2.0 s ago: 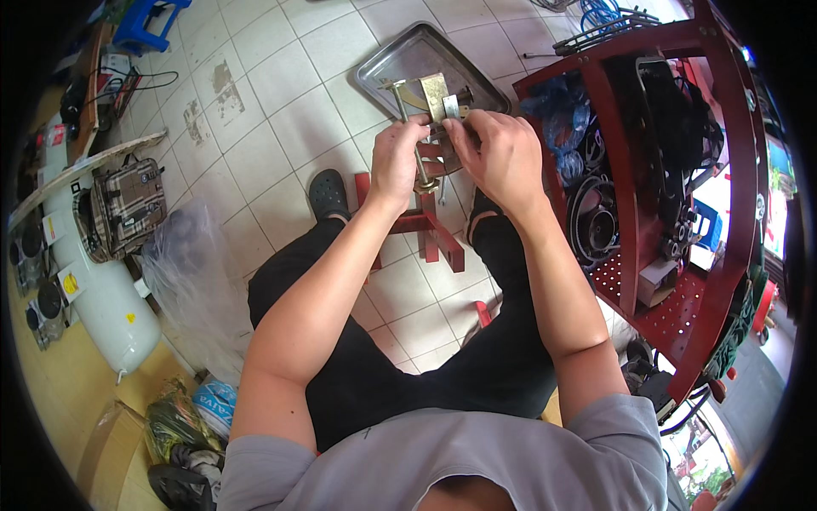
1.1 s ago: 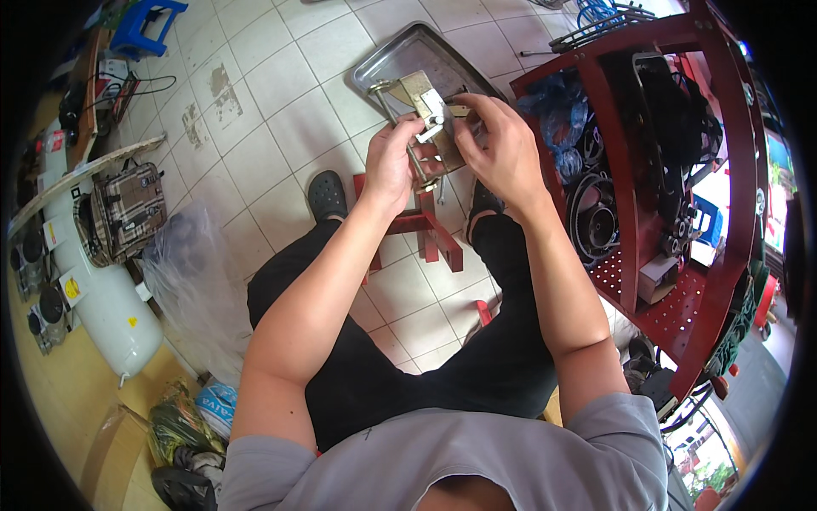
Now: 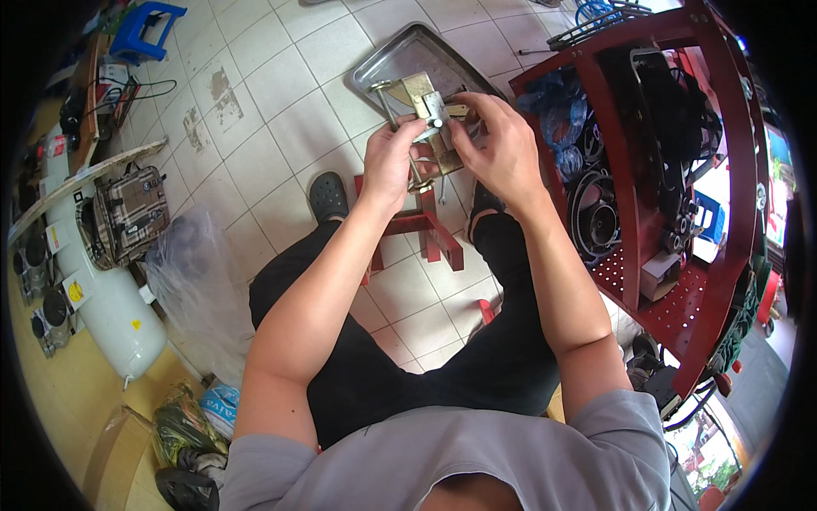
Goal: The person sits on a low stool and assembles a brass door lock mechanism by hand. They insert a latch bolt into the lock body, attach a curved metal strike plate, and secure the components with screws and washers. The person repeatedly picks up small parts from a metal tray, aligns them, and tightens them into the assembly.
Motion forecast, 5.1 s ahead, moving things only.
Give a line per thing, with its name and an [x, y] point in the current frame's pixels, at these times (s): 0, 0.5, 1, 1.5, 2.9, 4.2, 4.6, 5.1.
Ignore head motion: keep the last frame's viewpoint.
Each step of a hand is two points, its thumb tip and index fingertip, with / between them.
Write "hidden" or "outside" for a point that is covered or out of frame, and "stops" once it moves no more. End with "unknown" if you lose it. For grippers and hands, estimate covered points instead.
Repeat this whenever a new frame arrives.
brass lock body assembly: [423, 126] [425, 126] [426, 127] [426, 126] [429, 128] [430, 129] [433, 130] [447, 126]
left hand: [417, 120]/[427, 117] [415, 120]/[431, 122] [412, 123]/[431, 122] [410, 125]/[430, 123] [413, 126]/[433, 125] [406, 126]/[434, 125] [422, 136]/[437, 123] [454, 146]/[449, 121]
right hand: [459, 123]/[459, 108] [446, 135]/[454, 124] [444, 137]/[453, 125] [444, 135]/[459, 124] [447, 135]/[459, 129] [455, 132]/[465, 135] [456, 122]/[464, 131] [461, 107]/[460, 122]

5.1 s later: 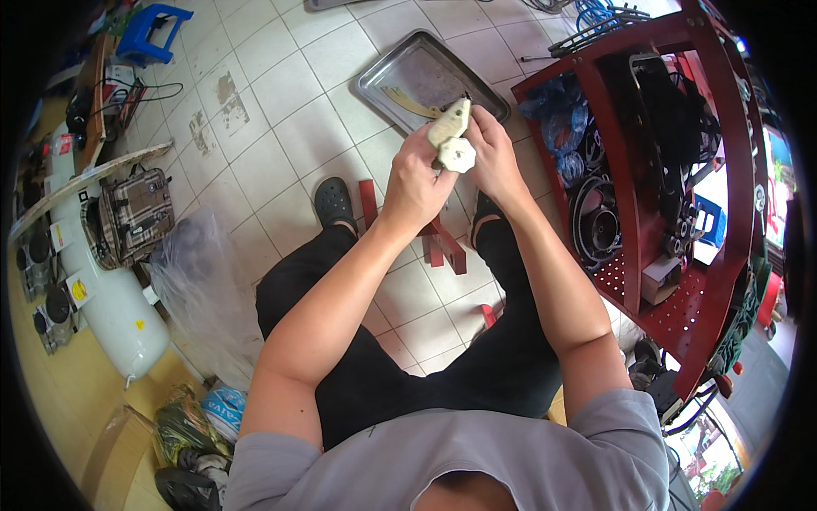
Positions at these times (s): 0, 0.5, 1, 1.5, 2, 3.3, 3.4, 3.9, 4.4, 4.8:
brass lock body assembly: [449, 133] [431, 129] [429, 130] [430, 128] [429, 129] [434, 130] [434, 130] [435, 129] [428, 128] [422, 126]
left hand: [456, 152]/[452, 128] [438, 131]/[445, 123] [439, 135]/[444, 120] [435, 131]/[442, 120] [430, 130]/[440, 118] [437, 142]/[445, 121] [437, 143]/[446, 123] [442, 146]/[449, 125] [428, 134]/[437, 117] [422, 132]/[429, 116]
right hand: [464, 113]/[462, 129] [459, 130]/[464, 112] [464, 132]/[458, 108] [464, 134]/[462, 103] [461, 135]/[462, 113] [457, 133]/[463, 126] [458, 133]/[464, 126] [459, 135]/[465, 130] [462, 126]/[471, 115] [458, 133]/[465, 125]

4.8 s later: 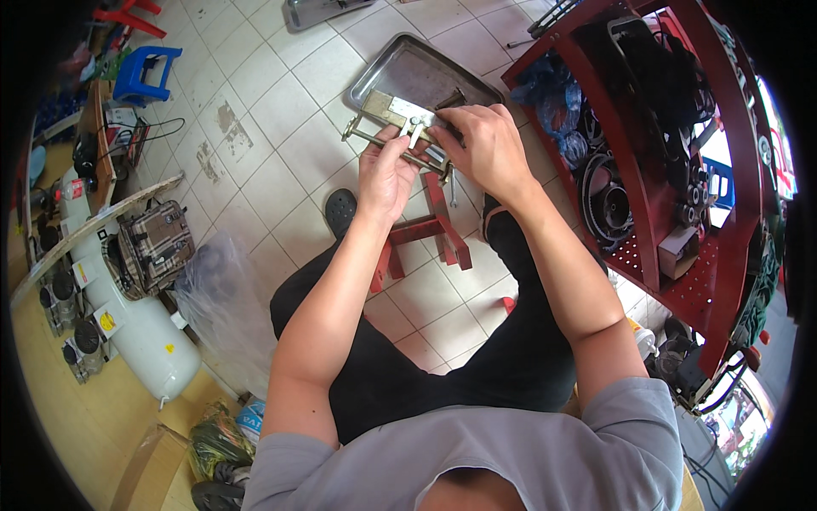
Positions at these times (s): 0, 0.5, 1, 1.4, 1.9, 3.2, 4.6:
brass lock body assembly: [405, 130] [412, 131] [412, 130] [411, 130] [411, 129] [410, 110] [360, 149]
left hand: [406, 137]/[411, 120] [417, 143]/[423, 122] [424, 144]/[432, 130] [428, 144]/[436, 128] [407, 137]/[412, 120] [401, 122]/[411, 118] [353, 147]/[355, 141]
right hand: [440, 132]/[446, 123] [437, 134]/[441, 121] [437, 136]/[449, 132] [437, 132]/[449, 135] [471, 105]/[473, 106] [435, 141]/[436, 137] [467, 150]/[468, 152]

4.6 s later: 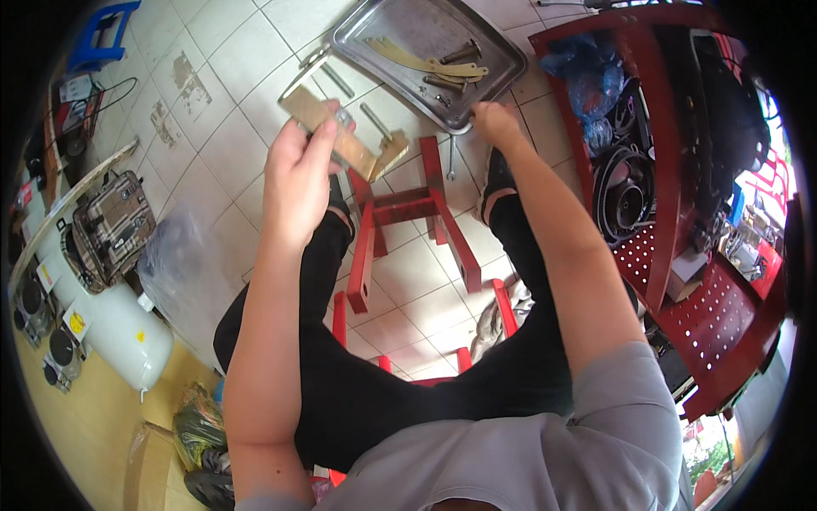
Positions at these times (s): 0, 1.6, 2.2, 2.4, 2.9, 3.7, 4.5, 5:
brass lock body assembly: [342, 121] [388, 124] [450, 148] [452, 146] [442, 130] [450, 124] [417, 133] [415, 120]
left hand: [331, 121]/[334, 109] [328, 106]/[397, 94] [414, 101]/[462, 101] [411, 104]/[452, 99] [369, 117]/[432, 85] [446, 149]/[462, 112] [352, 102]/[432, 111] [369, 117]/[411, 110]
right hand: [476, 115]/[476, 117] [441, 142]/[439, 130] [491, 72]/[476, 93] [491, 69]/[476, 93] [490, 47]/[473, 87] [504, 47]/[482, 81] [476, 78]/[469, 80] [400, 147]/[424, 143]

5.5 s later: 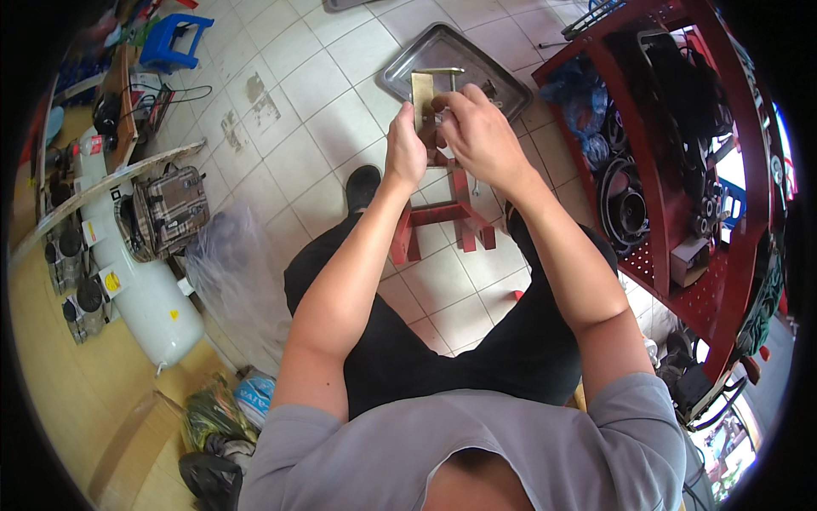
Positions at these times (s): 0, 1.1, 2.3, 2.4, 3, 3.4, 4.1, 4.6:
left hand: [404, 102]/[441, 106] [411, 105]/[447, 116] [407, 104]/[442, 111] [406, 103]/[444, 108] [417, 109]/[435, 126] [423, 112]/[438, 125] [406, 116]/[431, 135] [410, 108]/[433, 113]
right hand: [448, 118]/[445, 109] [435, 126]/[447, 118] [438, 131]/[449, 125] [438, 135]/[445, 126] [440, 131]/[450, 123] [441, 132]/[448, 127] [426, 149]/[432, 141] [434, 134]/[437, 135]

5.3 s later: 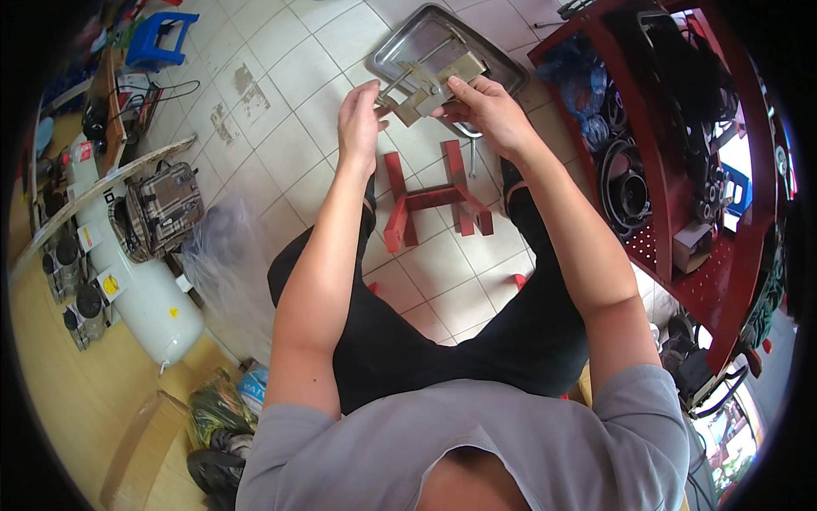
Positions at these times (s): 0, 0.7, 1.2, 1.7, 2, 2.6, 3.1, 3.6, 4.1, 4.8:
brass lock body assembly: [431, 84] [442, 84] [451, 145] [426, 141] [387, 130] [415, 83] [449, 107] [417, 124] [387, 135] [374, 153]
curved brass strike plate: [451, 81] [451, 81] [451, 81] [451, 81] [451, 81] [451, 81] [451, 81] [451, 81] [451, 81] [430, 84]
left hand: [371, 87]/[380, 83] [393, 90]/[401, 89] [408, 99]/[422, 114] [421, 133]/[397, 130] [381, 129]/[364, 142] [390, 95]/[381, 76] [437, 164]/[416, 103] [430, 149]/[408, 117] [405, 154]/[371, 133] [392, 174]/[363, 156]
right hand: [449, 79]/[438, 89] [460, 70]/[446, 77] [434, 116]/[437, 134] [474, 85]/[480, 95] [463, 99]/[472, 94] [447, 59]/[447, 77] [484, 80]/[478, 93] [409, 126]/[427, 106] [440, 91]/[448, 81] [438, 85]/[442, 85]

